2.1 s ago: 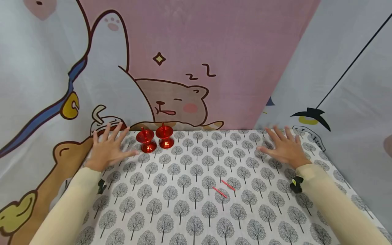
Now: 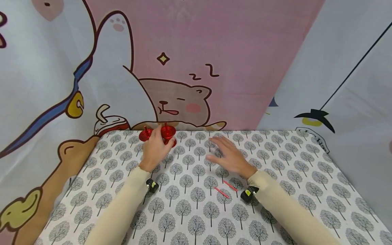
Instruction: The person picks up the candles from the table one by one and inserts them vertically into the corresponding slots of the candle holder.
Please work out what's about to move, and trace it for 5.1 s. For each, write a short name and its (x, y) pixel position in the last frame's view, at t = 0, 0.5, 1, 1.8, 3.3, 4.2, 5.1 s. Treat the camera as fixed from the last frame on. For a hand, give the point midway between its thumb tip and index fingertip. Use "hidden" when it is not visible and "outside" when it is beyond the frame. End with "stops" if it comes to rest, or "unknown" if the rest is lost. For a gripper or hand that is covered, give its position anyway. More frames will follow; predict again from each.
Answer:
red metallic candle holder: (168, 135) (169, 136) (173, 137) (182, 143) (195, 169) (201, 187) (204, 191)
left hand: (171, 131) (171, 130) (174, 131) (185, 142) (199, 168) (208, 186) (209, 184)
right hand: (212, 147) (205, 137) (196, 135) (194, 140) (209, 162) (217, 180) (225, 191)

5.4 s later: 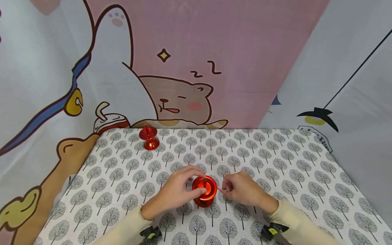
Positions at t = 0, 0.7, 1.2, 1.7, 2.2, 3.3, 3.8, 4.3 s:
thin red candle: (221, 191) (221, 192) (220, 187) (219, 175) (219, 165) (209, 168) (208, 170) (206, 174)
right hand: (229, 195) (231, 198) (230, 193) (228, 179) (226, 169) (213, 173) (211, 177) (210, 180)

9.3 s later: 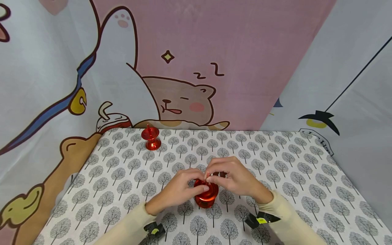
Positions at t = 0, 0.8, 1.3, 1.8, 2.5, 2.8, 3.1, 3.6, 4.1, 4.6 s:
right hand: (209, 181) (209, 181) (210, 180) (210, 179) (209, 180) (209, 180) (209, 181) (211, 181) (217, 182) (231, 178)

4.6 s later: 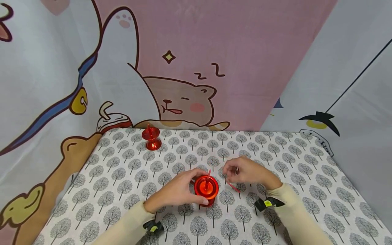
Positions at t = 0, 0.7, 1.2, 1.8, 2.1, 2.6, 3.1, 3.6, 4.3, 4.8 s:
red metallic candle holder: (206, 190) (209, 179) (210, 169) (216, 160) (220, 158) stops
thin red candle: (208, 178) (211, 166) (212, 155) (218, 146) (222, 145) stops
left hand: (213, 188) (215, 177) (217, 165) (222, 156) (226, 155) (216, 151) (180, 138) (148, 129) (151, 131) (155, 134)
right hand: (232, 178) (237, 188) stops

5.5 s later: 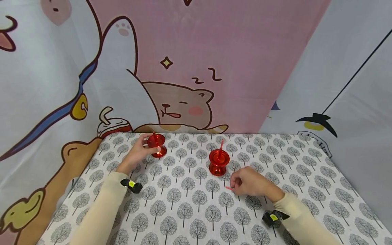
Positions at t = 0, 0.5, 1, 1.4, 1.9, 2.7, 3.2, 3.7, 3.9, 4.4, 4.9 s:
red metallic candle holder: (157, 145) (165, 149) (174, 155) (183, 161) (191, 166) (201, 177) stops
thin red candle: (230, 188) (230, 188) (231, 188) (230, 188) (231, 188) (220, 175) (211, 162) (207, 158) (206, 158) (205, 160) (205, 162)
left hand: (160, 141) (168, 145) (178, 152) (187, 158) (196, 164) (206, 176) stops
right hand: (239, 192) (240, 193) (240, 193) (241, 192) (239, 192) (227, 183) (215, 166) (211, 161) (210, 161) (209, 162) (208, 165)

